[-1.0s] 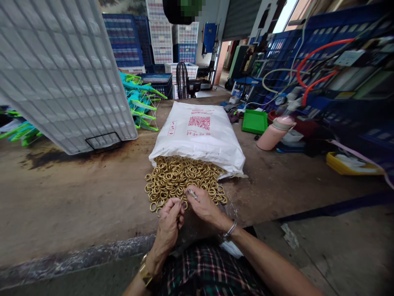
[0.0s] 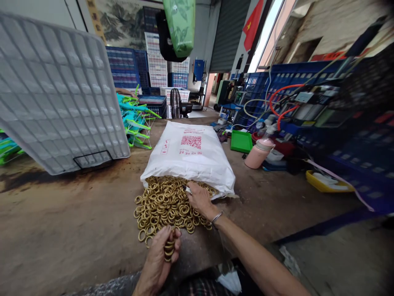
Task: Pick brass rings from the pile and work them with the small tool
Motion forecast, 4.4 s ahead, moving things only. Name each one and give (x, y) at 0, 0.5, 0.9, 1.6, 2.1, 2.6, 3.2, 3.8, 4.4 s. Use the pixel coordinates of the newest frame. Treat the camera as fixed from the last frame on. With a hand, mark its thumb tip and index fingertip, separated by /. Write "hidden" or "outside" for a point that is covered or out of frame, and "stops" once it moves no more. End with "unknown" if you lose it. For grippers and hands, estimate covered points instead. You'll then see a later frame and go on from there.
small white-handled blade tool: (188, 190) (187, 193) (188, 210) (183, 217) (184, 216) (177, 227) (176, 228) (189, 208) (187, 207)
handful of brass rings: (169, 246) (170, 249) (168, 235) (173, 238) (171, 243) (169, 239) (169, 240) (173, 252) (169, 246)
left hand: (171, 225)/(174, 231) (173, 229)/(174, 234) (170, 222)/(170, 218) (174, 227)/(175, 231) (174, 227)/(173, 234) (172, 226)/(170, 232) (172, 227)/(171, 232) (177, 233)/(179, 239) (171, 228)/(174, 231)
right hand: (190, 193)/(188, 190) (190, 195)/(187, 193) (180, 211)/(182, 219) (175, 223)/(176, 227) (179, 220)/(176, 224) (184, 230)/(179, 232) (183, 231)/(178, 232) (192, 210)/(188, 210) (188, 209)/(186, 208)

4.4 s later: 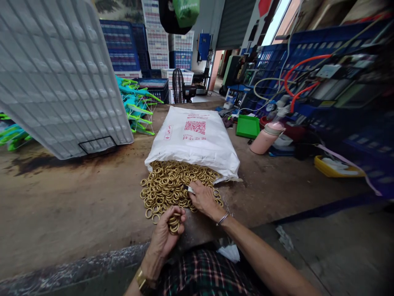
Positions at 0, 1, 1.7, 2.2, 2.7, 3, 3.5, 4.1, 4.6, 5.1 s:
small white-handled blade tool: (190, 190) (189, 191) (186, 194) (188, 194) (182, 203) (181, 204) (181, 204) (182, 195) (186, 197) (186, 194)
handful of brass rings: (174, 223) (171, 209) (174, 212) (174, 217) (173, 216) (173, 216) (171, 215) (168, 217) stops
left hand: (176, 207)/(179, 210) (176, 202)/(180, 199) (179, 202)/(180, 202) (178, 203)/(177, 208) (176, 202)/(175, 206) (174, 202)/(175, 208) (176, 205)/(175, 213) (170, 202)/(171, 206) stops
right hand: (191, 192)/(190, 191) (184, 194)/(184, 198) (180, 197)/(183, 203) (181, 195)/(182, 203) (187, 208)/(181, 207) (187, 207)/(182, 207) (187, 206)/(182, 206) (174, 198)/(173, 208) (176, 200)/(177, 203) (176, 197)/(174, 200)

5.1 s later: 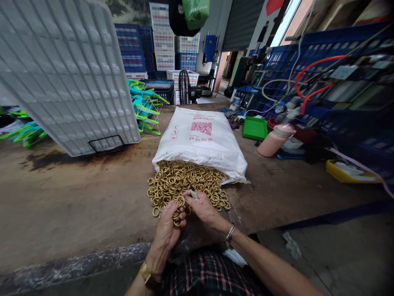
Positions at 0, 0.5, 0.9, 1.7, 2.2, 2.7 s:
small white-handled blade tool: (194, 194) (188, 202) (190, 198) (190, 203) (189, 205) (230, 246)
handful of brass rings: (177, 217) (177, 219) (180, 218) (179, 218) (179, 213) (190, 258)
left hand: (180, 201)/(179, 203) (179, 202)/(180, 204) (183, 204)/(184, 208) (183, 204)/(181, 210) (183, 208)/(182, 215) (196, 242)/(195, 254)
right hand: (184, 196)/(182, 200) (185, 202)/(186, 209) (183, 199)/(188, 206) (190, 204)/(188, 208) (194, 206)/(189, 207) (228, 245)/(222, 248)

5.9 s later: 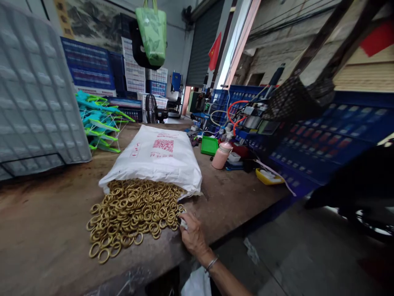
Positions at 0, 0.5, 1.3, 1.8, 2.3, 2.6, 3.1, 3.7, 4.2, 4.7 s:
small white-handled blade tool: (183, 224) (182, 212) (167, 205) (161, 194) (182, 208) (183, 228) (178, 225) (178, 232) (169, 236) (171, 234)
right hand: (185, 225)/(176, 218) (181, 213)/(179, 202) (167, 206)/(161, 195) (161, 195)/(158, 191) (177, 207)/(173, 203) (179, 228)/(179, 227) (178, 226)/(176, 225) (173, 228)/(170, 227) (159, 234)/(159, 239) (164, 232)/(163, 241)

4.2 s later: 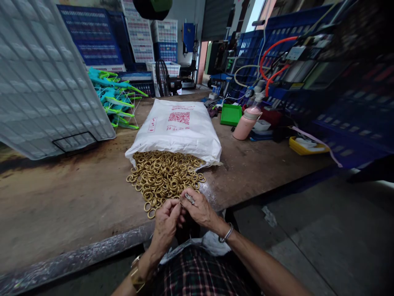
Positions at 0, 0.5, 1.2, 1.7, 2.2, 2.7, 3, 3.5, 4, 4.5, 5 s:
small white-handled blade tool: (190, 199) (192, 197) (185, 202) (203, 191) (201, 195) (190, 202) (189, 202) (188, 204) (184, 208) (185, 212) (184, 201)
handful of brass rings: (181, 202) (182, 202) (181, 202) (180, 214) (179, 225) (178, 209) (180, 210) (179, 210) (178, 211) (179, 215) (157, 243)
left hand: (183, 202)/(183, 207) (181, 202)/(182, 206) (182, 205)/(182, 213) (182, 209)/(183, 209) (183, 205)/(184, 210) (179, 204)/(179, 210) (180, 205)/(181, 215) (178, 204)/(180, 215) (179, 206)/(178, 217) (180, 214)/(181, 227) (163, 219)/(167, 223)
right hand: (181, 197)/(182, 201) (186, 195)/(185, 202) (191, 203)/(186, 201) (201, 193)/(201, 191) (201, 196)/(197, 194) (183, 199)/(182, 204) (181, 199)/(183, 208) (187, 204)/(184, 209) (189, 213)/(183, 214) (190, 216)/(182, 213) (183, 202)/(178, 199)

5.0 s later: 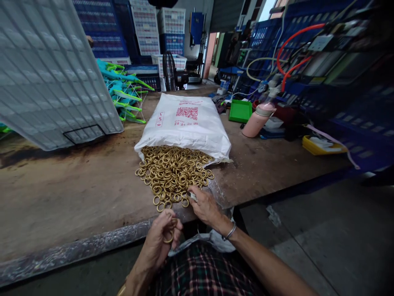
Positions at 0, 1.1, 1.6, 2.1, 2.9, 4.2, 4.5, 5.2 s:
small white-handled blade tool: (193, 197) (191, 193) (194, 196) (193, 196) (187, 205) (188, 203) (192, 203) (192, 197)
handful of brass rings: (168, 236) (176, 220) (183, 206) (184, 206) (182, 208) (164, 227) hidden hidden
left hand: (174, 213)/(177, 217) (180, 203)/(181, 204) (184, 197)/(183, 201) (185, 202)/(185, 208) (184, 203)/(181, 210) (168, 210)/(170, 212) unknown
right hand: (191, 198)/(187, 194) (190, 194)/(187, 190) (185, 194)/(185, 198) (185, 196)/(188, 203) (193, 210)/(186, 206) (191, 206)/(187, 201) (186, 203)/(183, 203) (184, 198)/(186, 206)

